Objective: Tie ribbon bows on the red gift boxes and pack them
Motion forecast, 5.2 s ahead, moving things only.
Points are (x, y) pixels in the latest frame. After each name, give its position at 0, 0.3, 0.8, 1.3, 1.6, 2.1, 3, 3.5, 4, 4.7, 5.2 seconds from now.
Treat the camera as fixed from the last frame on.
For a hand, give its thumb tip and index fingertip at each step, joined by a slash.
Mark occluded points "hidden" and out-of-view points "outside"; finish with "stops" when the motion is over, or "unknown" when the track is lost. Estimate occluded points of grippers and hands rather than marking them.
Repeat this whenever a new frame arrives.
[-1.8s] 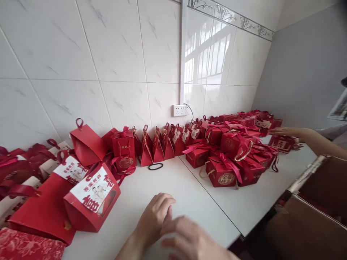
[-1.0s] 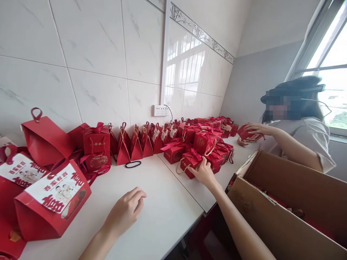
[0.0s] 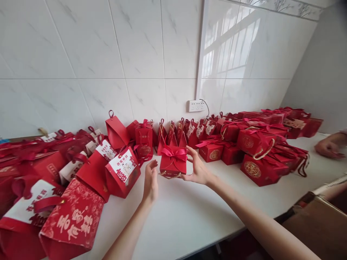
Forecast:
red gift box with ribbon bow and rope handles: (173, 161) (160, 169) (164, 169) (167, 175) (168, 171) (169, 169) (170, 168) (169, 168) (170, 169) (170, 167) (170, 165)
left hand: (154, 167)/(155, 161) (150, 166)/(145, 161) (152, 166)/(153, 162) unknown
right hand: (178, 176)/(184, 146) (172, 167)/(177, 152) (179, 161)/(177, 159) (177, 161)/(169, 165) (176, 165)/(170, 163) (179, 167)/(174, 159) (177, 167)/(177, 166) (175, 168)/(180, 170) (177, 164)/(182, 170) (176, 172)/(181, 168) (176, 170)/(181, 167)

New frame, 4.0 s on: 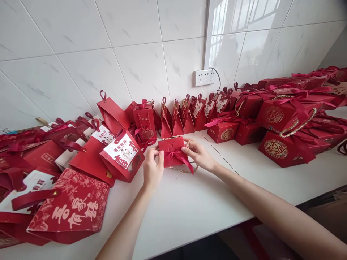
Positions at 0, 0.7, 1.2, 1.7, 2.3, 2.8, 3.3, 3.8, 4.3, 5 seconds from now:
red gift box with ribbon bow and rope handles: (173, 153) (174, 151) (173, 149) (175, 148) (176, 146) (178, 144) (177, 146) (174, 152) (174, 152) (173, 155)
left hand: (162, 151)/(160, 157) (170, 157)/(163, 153) (164, 159)/(160, 155) (172, 160)/(168, 155) (167, 155)/(165, 158) (176, 159)/(173, 167) (162, 154)/(158, 161) (165, 154)/(162, 161) (165, 154)/(161, 162) (164, 154)/(160, 163)
right hand: (182, 147)/(188, 154) (181, 156)/(187, 151) (181, 154)/(187, 150) (180, 157)/(184, 135) (180, 162)/(183, 131) (183, 158)/(185, 131) (183, 161)/(184, 132) (184, 159)/(184, 145) (183, 146)/(189, 153) (183, 148)/(190, 154)

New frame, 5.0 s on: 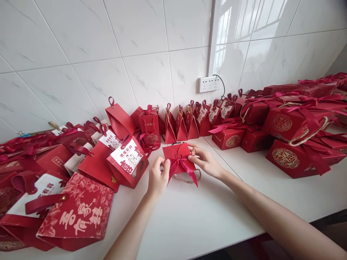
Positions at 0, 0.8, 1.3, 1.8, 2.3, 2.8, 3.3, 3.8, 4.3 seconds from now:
left hand: (168, 158)/(164, 167) (170, 159)/(164, 167) (170, 160)/(166, 169) (172, 163)/(166, 170) (172, 163)/(166, 170) (172, 162)/(166, 170) (168, 157)/(164, 167) (167, 156)/(163, 145) (167, 156)/(162, 146)
right hand: (188, 152)/(195, 159) (187, 153)/(195, 160) (186, 155)/(193, 163) (188, 159)/(193, 163) (186, 158)/(194, 164) (188, 159)/(193, 165) (187, 152)/(194, 158) (187, 153)/(194, 158) (187, 178)/(184, 140)

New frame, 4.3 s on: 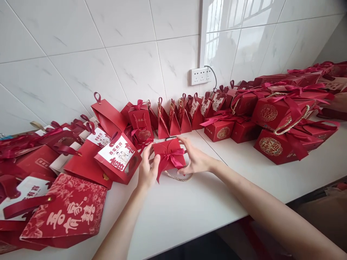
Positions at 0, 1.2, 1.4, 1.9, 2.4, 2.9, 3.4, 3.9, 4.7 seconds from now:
left hand: (158, 154)/(153, 144) (161, 157)/(159, 159) (166, 161)/(167, 162) (170, 164)/(172, 166) (166, 164)/(168, 166) (169, 165)/(172, 168) (163, 163)/(166, 164) (160, 156)/(160, 156) (169, 166)/(172, 167)
right hand: (178, 175)/(175, 138) (177, 168)/(175, 136) (176, 168)/(174, 136) (176, 168)/(174, 137) stops

